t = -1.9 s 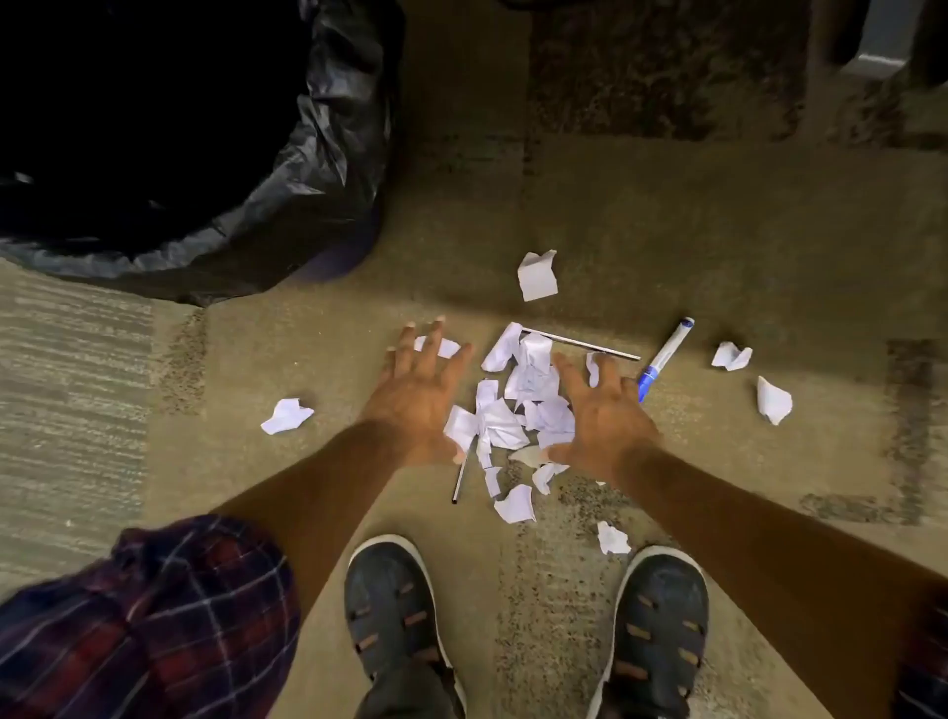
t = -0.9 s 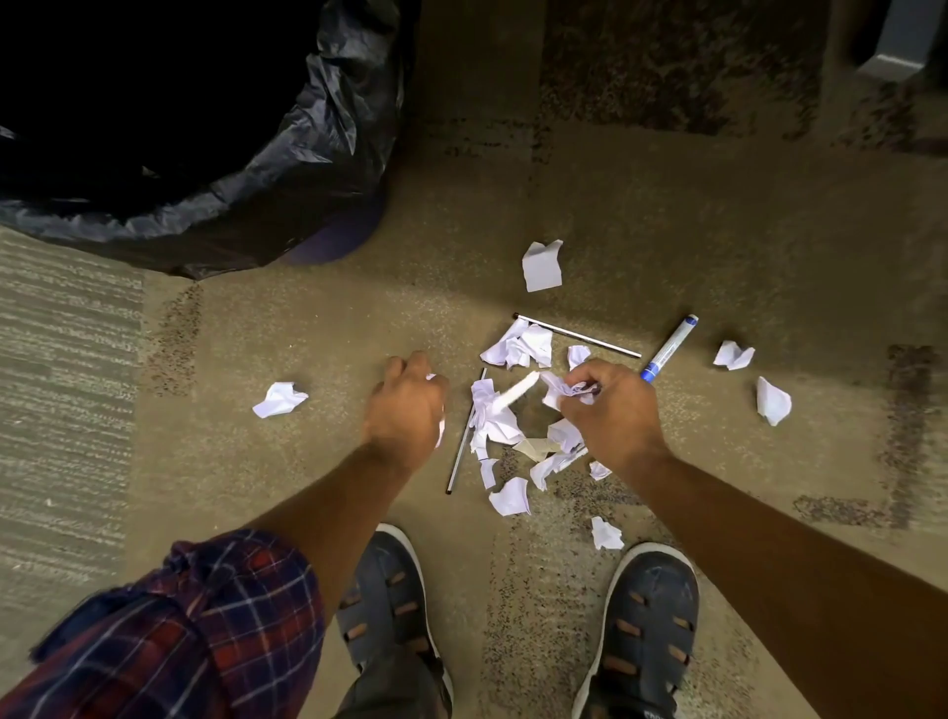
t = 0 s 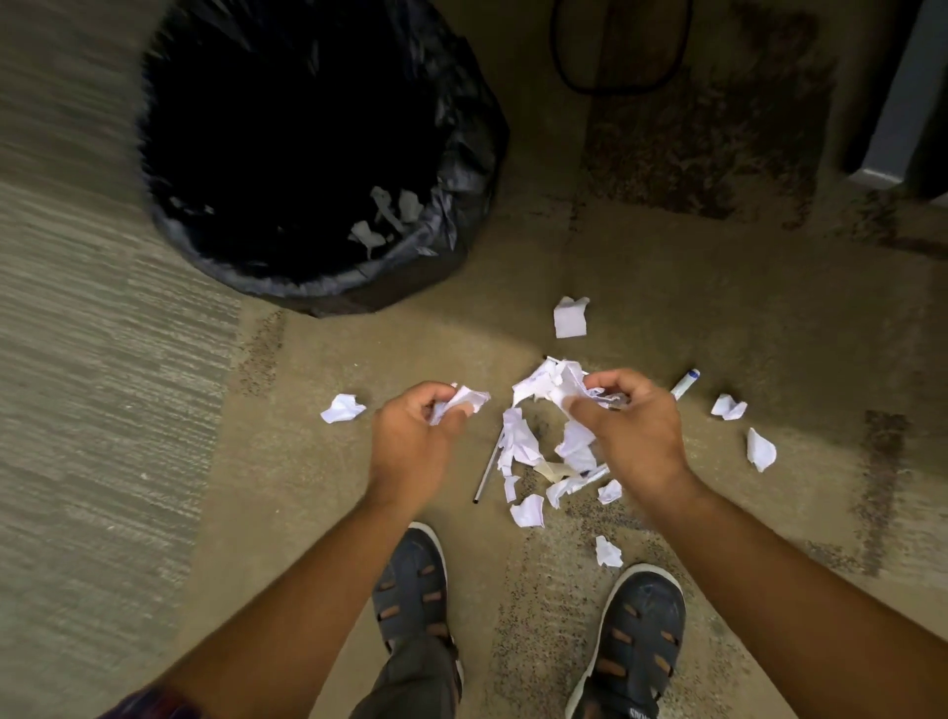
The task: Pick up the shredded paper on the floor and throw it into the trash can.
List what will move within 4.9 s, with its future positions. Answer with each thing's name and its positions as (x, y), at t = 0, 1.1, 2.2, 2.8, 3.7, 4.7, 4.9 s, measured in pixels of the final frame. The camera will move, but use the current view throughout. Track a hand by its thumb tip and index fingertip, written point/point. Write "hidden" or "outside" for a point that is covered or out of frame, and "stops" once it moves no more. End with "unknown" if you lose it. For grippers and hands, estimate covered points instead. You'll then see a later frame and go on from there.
white paper scrap: (461, 402) (353, 232) (353, 232) (353, 232) (353, 232) hidden hidden
bunch of white paper scraps: (578, 388) (390, 209) (390, 209) (390, 209) (390, 209) hidden hidden
bunch of white paper scraps: (518, 439) (518, 439) (518, 439) (518, 439) (508, 444) (248, 141) (287, 145)
bunch of white paper scraps: (570, 317) hidden (571, 314) (586, 353) (570, 406) (363, 167) (346, 168)
left hand: (462, 398)/(461, 394) (198, 226)/(214, 214) (375, 407)/(376, 404) (495, 397)/(488, 397) (506, 456)/(505, 455) (276, 157)/(252, 165) (261, 149)/(266, 159)
right hand: (564, 391)/(578, 382) (439, 172)/(455, 167) (564, 295)/(607, 285) (579, 357)/(571, 346) (584, 416)/(574, 410) (352, 155)/(367, 135) (366, 137)/(398, 126)

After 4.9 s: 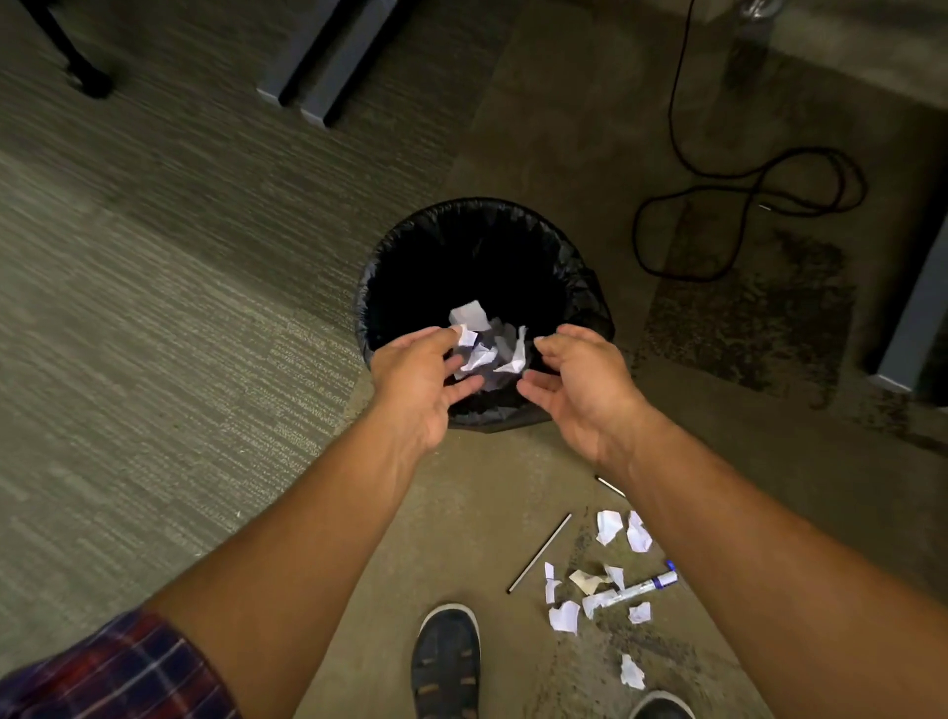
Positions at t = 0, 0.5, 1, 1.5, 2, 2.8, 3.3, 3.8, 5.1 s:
bunch of white paper scraps: (564, 617) (564, 617) (564, 617) (564, 617) (567, 614) (558, 581) (515, 440) (487, 356) hidden
bunch of white and beige paper scraps: (590, 581) (590, 581) (590, 581) (590, 581) (580, 578) (619, 559) (587, 431) (521, 357) hidden
left hand: (463, 334)/(456, 332) (489, 387)/(480, 373) (570, 590)/(559, 556) (570, 624)/(562, 574) (565, 602)/(559, 591) (558, 585)/(552, 588) (512, 440)/(504, 437) (451, 358)/(448, 351) (602, 561)/(611, 538)
right hand: (535, 343)/(547, 328) (634, 419)/(637, 403) (655, 612)/(666, 565) (603, 622)/(614, 526) (597, 605)/(577, 564) (620, 574)/(619, 559) (569, 434)/(586, 417) (544, 344)/(543, 336) (634, 679)/(655, 658)

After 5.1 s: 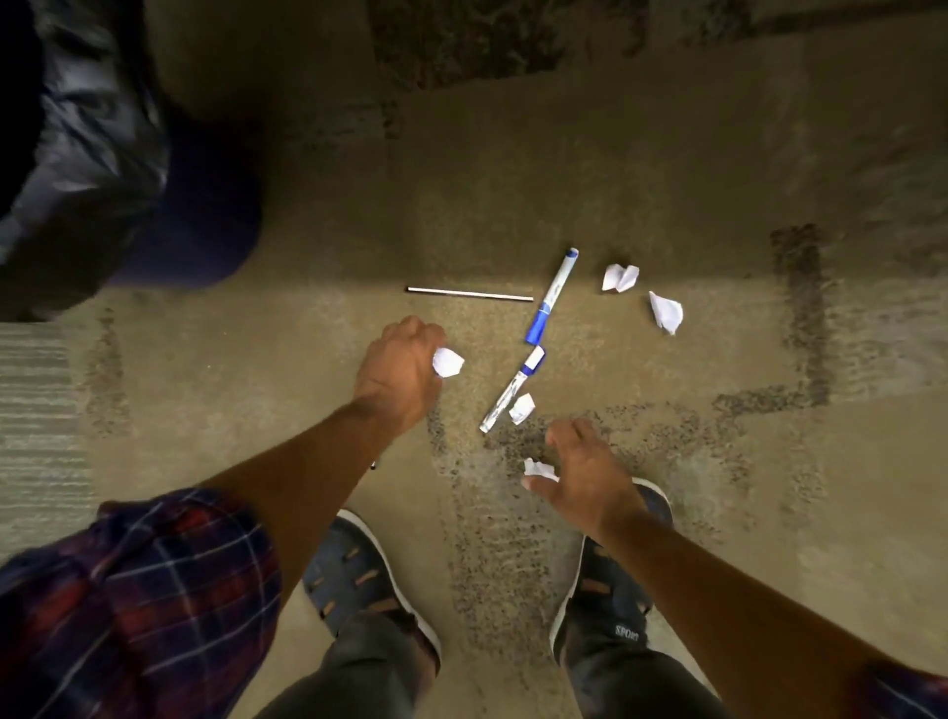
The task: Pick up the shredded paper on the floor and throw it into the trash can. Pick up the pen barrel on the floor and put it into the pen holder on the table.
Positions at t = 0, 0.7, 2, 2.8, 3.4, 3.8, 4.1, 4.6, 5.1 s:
crumpled white paper scraps: (539, 470) (543, 473) (543, 473) (510, 481) outside outside hidden hidden hidden
crumpled white paper scraps: (621, 277) (621, 277) (621, 282) (604, 341) (166, 221) outside hidden hidden hidden
left hand: (437, 378)/(440, 347) (459, 352)/(474, 349) (505, 441)/(509, 424) (517, 471)/(511, 477) outside outside outside (255, 341)/(255, 325) (393, 390)/(370, 389)
right hand: (525, 481)/(545, 446) (557, 458)/(559, 462) (623, 303)/(626, 303) (599, 352)/(610, 353) (98, 240)/(49, 193) outside outside (446, 269)/(428, 264) (508, 298)/(510, 291)

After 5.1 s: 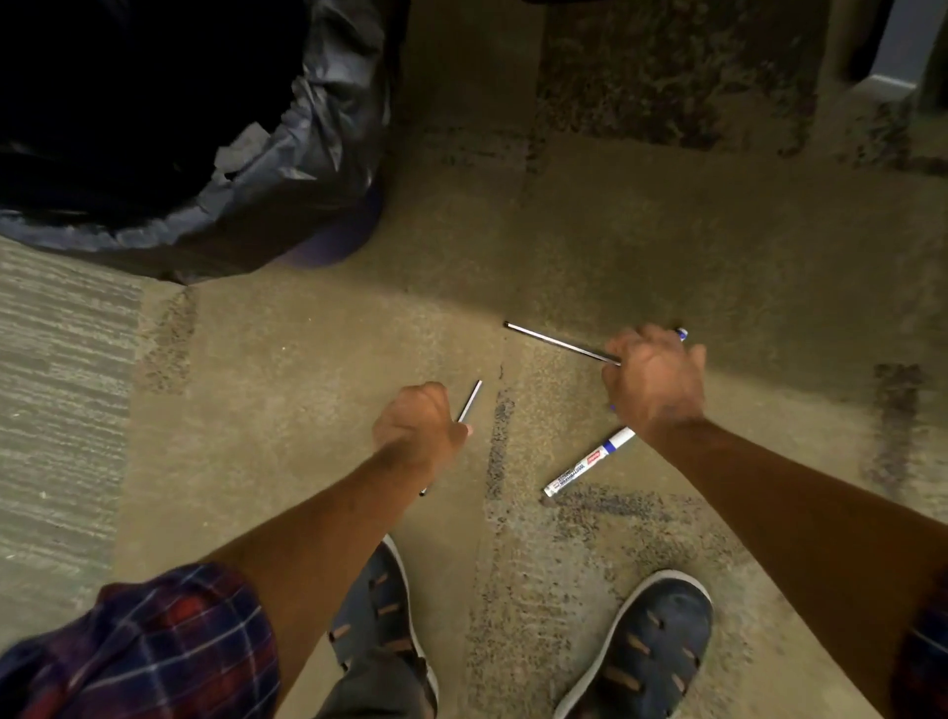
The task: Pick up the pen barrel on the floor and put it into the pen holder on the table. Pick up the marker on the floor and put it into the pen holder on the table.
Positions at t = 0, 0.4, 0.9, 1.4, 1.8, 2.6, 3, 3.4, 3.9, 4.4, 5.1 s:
thin silver pen barrel: (456, 427) (467, 419) (439, 347) hidden hidden hidden hidden hidden hidden hidden hidden
thin silver pen barrel: (566, 344) (556, 348) (572, 379) hidden hidden hidden hidden hidden hidden hidden hidden
left hand: (471, 424)/(446, 417) (456, 426)/(456, 428) (450, 380)/(442, 362) unknown
right hand: (614, 364)/(615, 357) (596, 364)/(602, 361) (584, 370)/(580, 367) unknown

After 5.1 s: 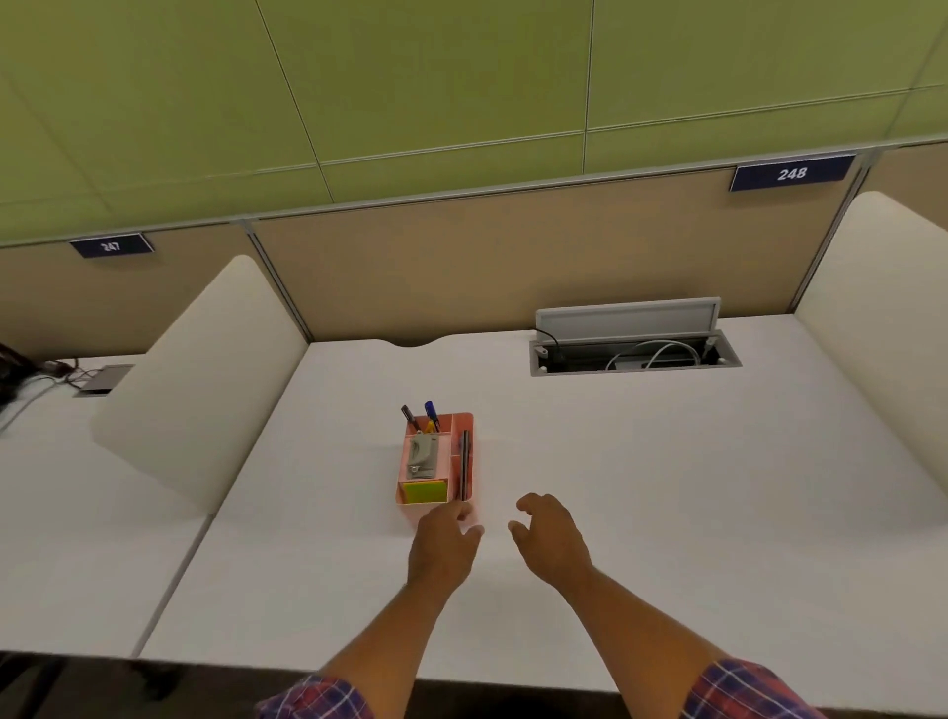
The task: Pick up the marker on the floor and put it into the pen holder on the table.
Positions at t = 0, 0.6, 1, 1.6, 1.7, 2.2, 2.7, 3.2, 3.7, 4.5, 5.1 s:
left hand: (486, 528)/(474, 511) (600, 700)/(566, 631) outside outside outside outside outside outside outside outside outside
right hand: (516, 524)/(523, 505) (657, 707)/(679, 637) outside outside outside outside outside outside outside outside outside

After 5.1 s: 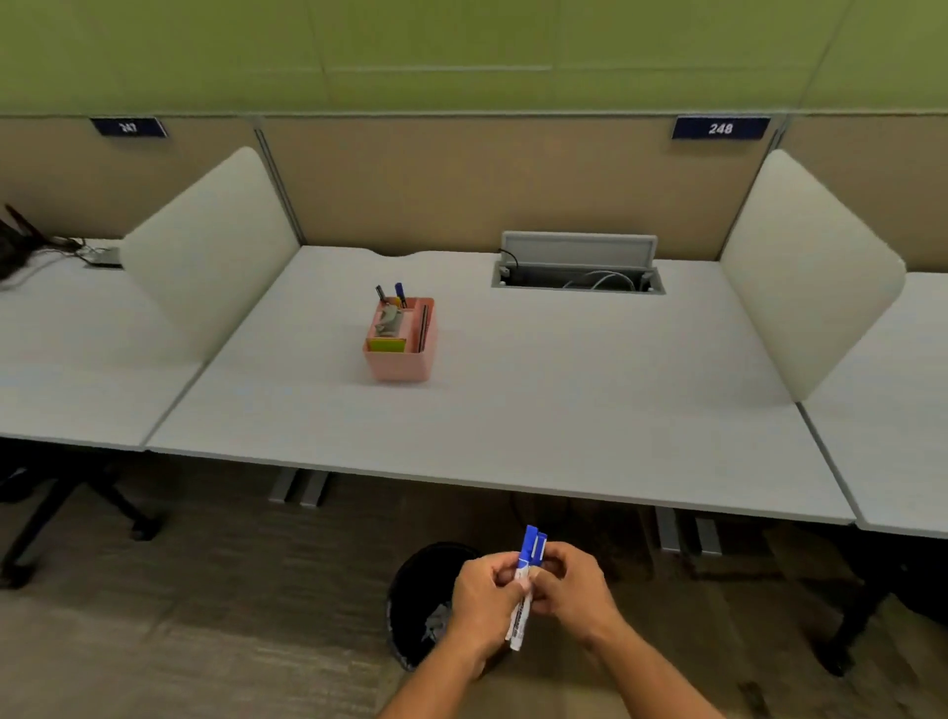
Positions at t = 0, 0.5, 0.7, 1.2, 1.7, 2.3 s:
marker with solid blue cap: (520, 581) (431, 502) (415, 445) (409, 307) (409, 260) (411, 282)
white marker with red label and blue-white cap: (527, 590) (442, 510) (426, 452) (415, 315) (415, 266) (415, 287)
left hand: (529, 579)/(538, 559) (447, 497)/(448, 483) (431, 435)/(429, 424) (414, 311)/(410, 306) (377, 291)/(369, 285) (374, 318)/(362, 312)
right hand: (531, 575)/(524, 560) (450, 493)/(443, 479) (427, 434)/(425, 424) (412, 296)/(410, 289) (417, 252)/(415, 245) (413, 285)/(412, 279)

